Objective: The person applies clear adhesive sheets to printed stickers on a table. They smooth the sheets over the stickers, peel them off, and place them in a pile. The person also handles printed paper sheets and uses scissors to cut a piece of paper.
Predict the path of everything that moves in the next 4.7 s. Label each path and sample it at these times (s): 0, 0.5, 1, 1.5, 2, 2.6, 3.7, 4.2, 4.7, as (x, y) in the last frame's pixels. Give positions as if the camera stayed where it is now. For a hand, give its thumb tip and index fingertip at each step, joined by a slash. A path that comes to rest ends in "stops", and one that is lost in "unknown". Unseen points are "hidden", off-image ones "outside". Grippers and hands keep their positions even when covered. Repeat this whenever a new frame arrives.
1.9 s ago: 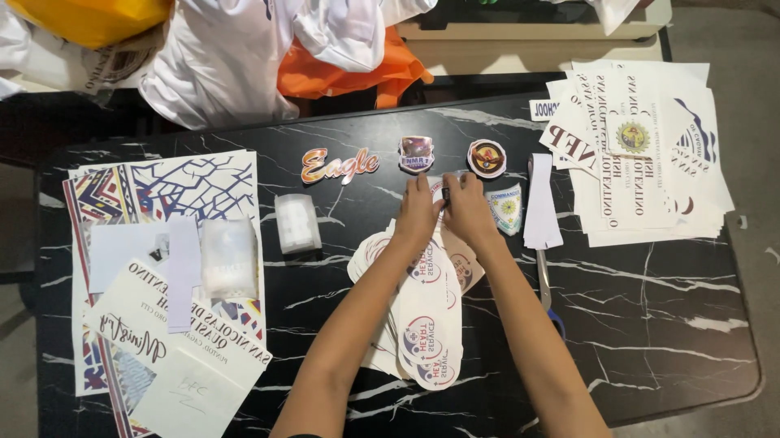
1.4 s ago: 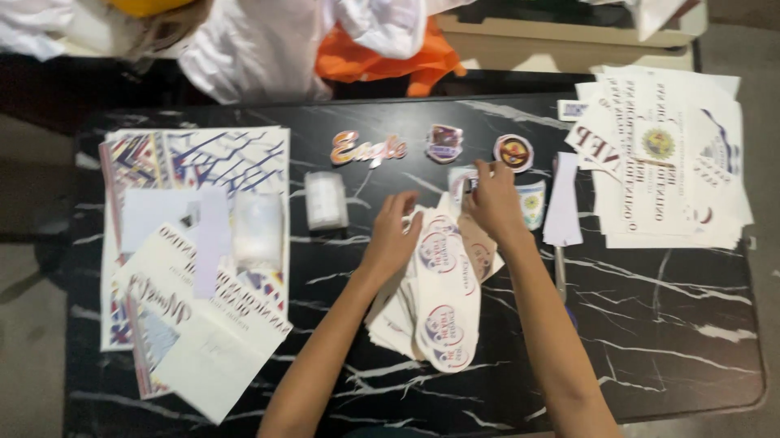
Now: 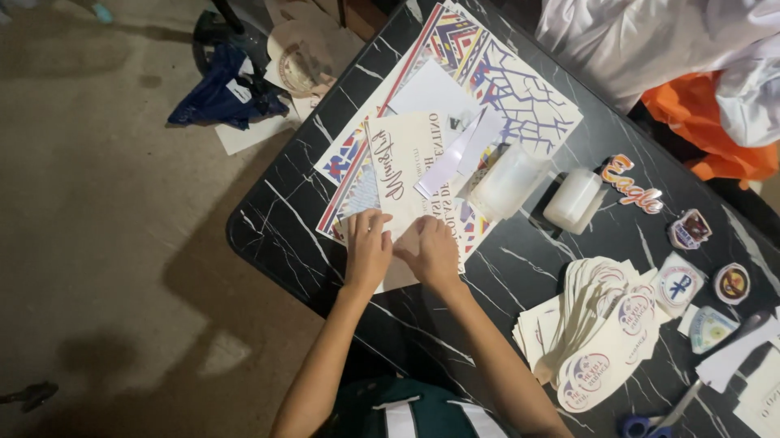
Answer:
stack of long Acolyte's Ministry printed sheets: (414, 201) (414, 201) (418, 202) (424, 210) (449, 256) (494, 292) (548, 297) (569, 305) (629, 350)
white paper note with handwriting: (401, 255) (399, 249) (399, 247) (396, 252) (386, 264) (375, 274) stops
left hand: (389, 234)/(388, 218) (378, 235)/(374, 213) (381, 238)/(377, 215) (376, 240)/(375, 222) (369, 229)/(367, 222) (413, 265)/(440, 295) (524, 318)/(541, 289) (508, 341)/(539, 316) (520, 347)/(544, 316)
right hand: (395, 250)/(421, 225) (420, 230)/(449, 215) (440, 217)/(463, 212) (454, 220)/(449, 219) (485, 252)/(476, 245) (555, 281)/(542, 267) (594, 302)/(597, 296) (644, 315)/(636, 304) (760, 371)/outside

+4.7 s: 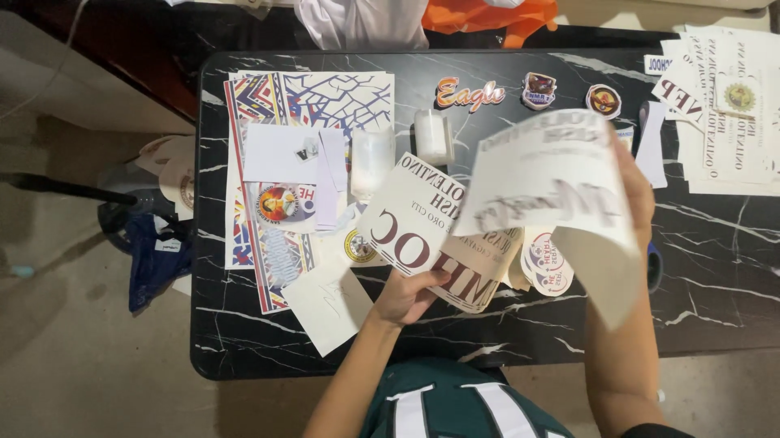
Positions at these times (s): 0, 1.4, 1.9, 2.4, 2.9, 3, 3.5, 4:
stack of long Acolyte's Ministry printed sheets: (500, 219) (503, 212) (478, 218) (508, 209) (487, 201) (487, 201) (507, 219) (493, 217)
left hand: (445, 277)/(448, 238) (446, 278)/(455, 256) (454, 275)/(462, 245) (453, 276)/(463, 247) (461, 268)/(466, 235) (461, 270)/(466, 233) (453, 271)/(462, 248) (462, 265)/(468, 237)
right hand: (585, 162)/(591, 123) (604, 188)/(589, 158) (529, 218)/(515, 200) (578, 206)/(565, 174) (530, 230)/(522, 214) (530, 229)/(521, 216) (586, 208)/(571, 176) (534, 225)/(525, 207)

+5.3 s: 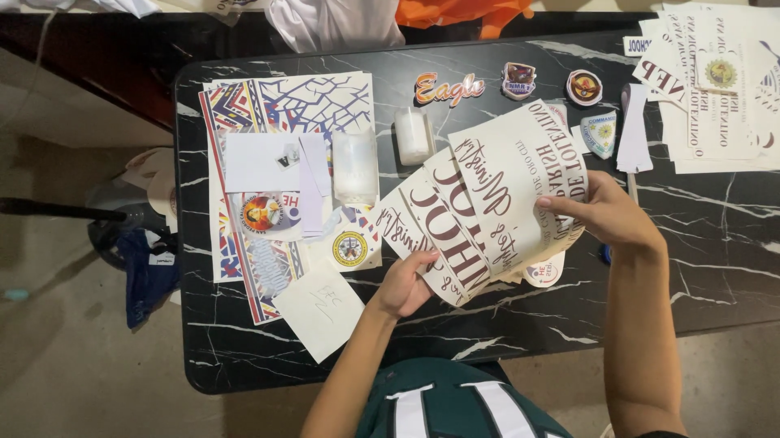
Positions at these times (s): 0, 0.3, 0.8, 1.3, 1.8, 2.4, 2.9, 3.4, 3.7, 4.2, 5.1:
stack of long Acolyte's Ministry printed sheets: (487, 204) (471, 220) (458, 219) (494, 240) (579, 225) (577, 247) (577, 263) (594, 254) (595, 256) (588, 252) (607, 248)
blue-handled scissors: (633, 191) (633, 191) (633, 191) (633, 191) (633, 191) (741, 227) (728, 228) (682, 234) stops
left hand: (433, 253)/(455, 236) (441, 257)/(455, 240) (458, 243)/(469, 229) (491, 222)/(494, 208) (606, 205)/(604, 189) (596, 216)/(588, 205) (588, 231)/(583, 223) (607, 228)/(590, 214) (596, 224)/(581, 203) (595, 231)/(562, 206) (512, 284)/(512, 266)
right hand: (545, 204)/(538, 189) (522, 224)/(513, 194) (498, 250)/(491, 213) (527, 303)/(519, 279) (637, 301)/(627, 279) (628, 235)/(654, 228) (682, 233)/(702, 227) (642, 225)/(644, 214) (633, 230)/(645, 215) (629, 227)/(644, 209) (520, 220)/(521, 186)

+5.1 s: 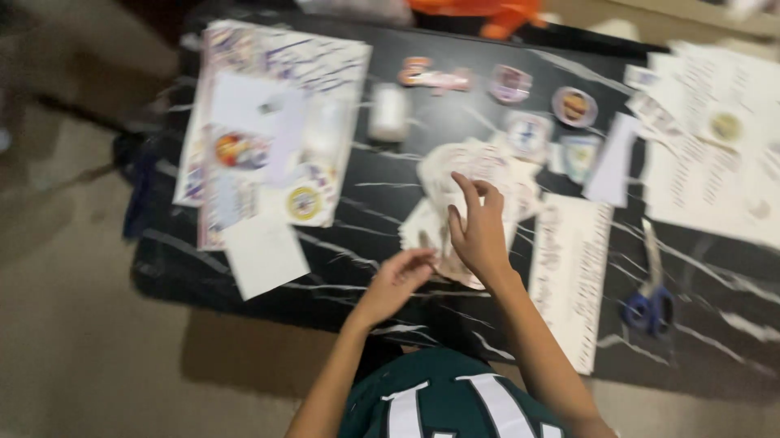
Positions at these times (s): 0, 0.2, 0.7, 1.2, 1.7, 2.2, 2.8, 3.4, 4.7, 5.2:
stack of translucent sheets with blue logos: (327, 127) (327, 127) (312, 120) (316, 131) (348, 192) (393, 209) (420, 211) (419, 197) stops
left hand: (432, 274)/(440, 258) (339, 233)/(342, 220) (305, 151)/(292, 139) (305, 163)/(311, 151) (364, 193)/(390, 191) (397, 211)/(419, 208) (415, 210)/(441, 204) (429, 195)/(444, 194) (410, 208)/(428, 194) (393, 213)/(424, 190)
right hand: (452, 210)/(457, 175) (383, 203)/(378, 171) (332, 142)/(354, 140) (342, 153)/(343, 148) (377, 220)/(387, 206) (410, 217)/(439, 202) (447, 222)/(458, 213) (416, 246)/(430, 217) (447, 207)/(469, 198) (462, 206)/(469, 203)

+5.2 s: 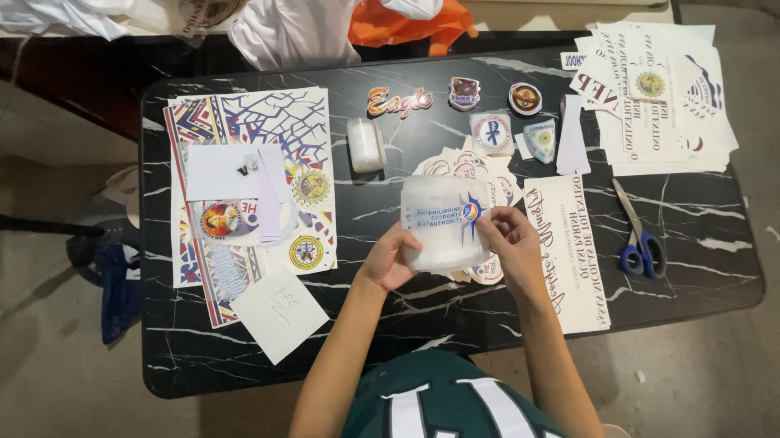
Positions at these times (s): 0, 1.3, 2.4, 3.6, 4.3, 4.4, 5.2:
stack of translucent sheets with blue logos: (446, 223) (452, 221) (460, 230) (470, 226) (469, 229) (467, 227) (458, 220)
left hand: (417, 244)/(437, 214) (446, 249)/(449, 214) (453, 251)/(458, 219) (456, 244)/(456, 208) (455, 241)/(455, 208) (453, 239)/(454, 207) (443, 233)/(442, 204)
right hand: (480, 221)/(484, 216) (508, 219)/(502, 209) (617, 266)/(580, 213) (512, 235)/(529, 209) (506, 243)/(513, 208) (505, 241)/(510, 206) (488, 233)/(507, 200)

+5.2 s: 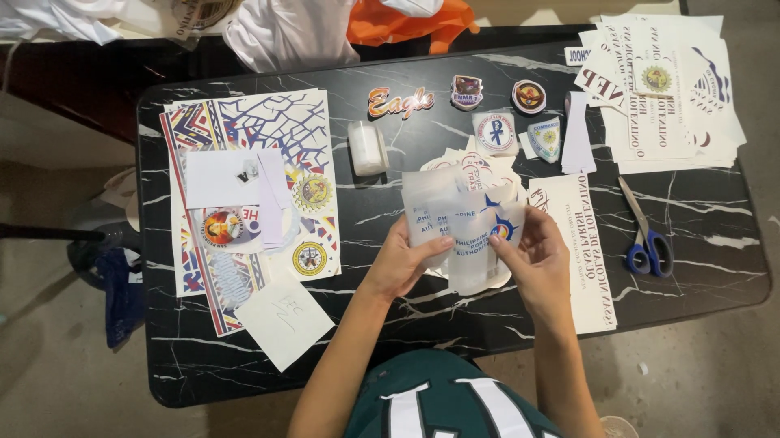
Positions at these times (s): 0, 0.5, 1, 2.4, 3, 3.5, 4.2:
stack of translucent sheets with blue logos: (463, 227) (462, 226) (459, 224) (456, 227) (445, 221) (447, 222) (460, 227)
left hand: (448, 242)/(447, 211) (446, 240)/(444, 208) (446, 237)/(443, 206) (443, 245)/(440, 208) (434, 234)/(431, 207) (434, 233)/(430, 207) (430, 246)/(429, 213)
right hand: (494, 242)/(513, 207) (492, 243)/(517, 209) (489, 237)/(522, 207) (486, 237)/(491, 206) (471, 236)/(485, 213) (472, 230)/(493, 211) (543, 261)/(550, 213)

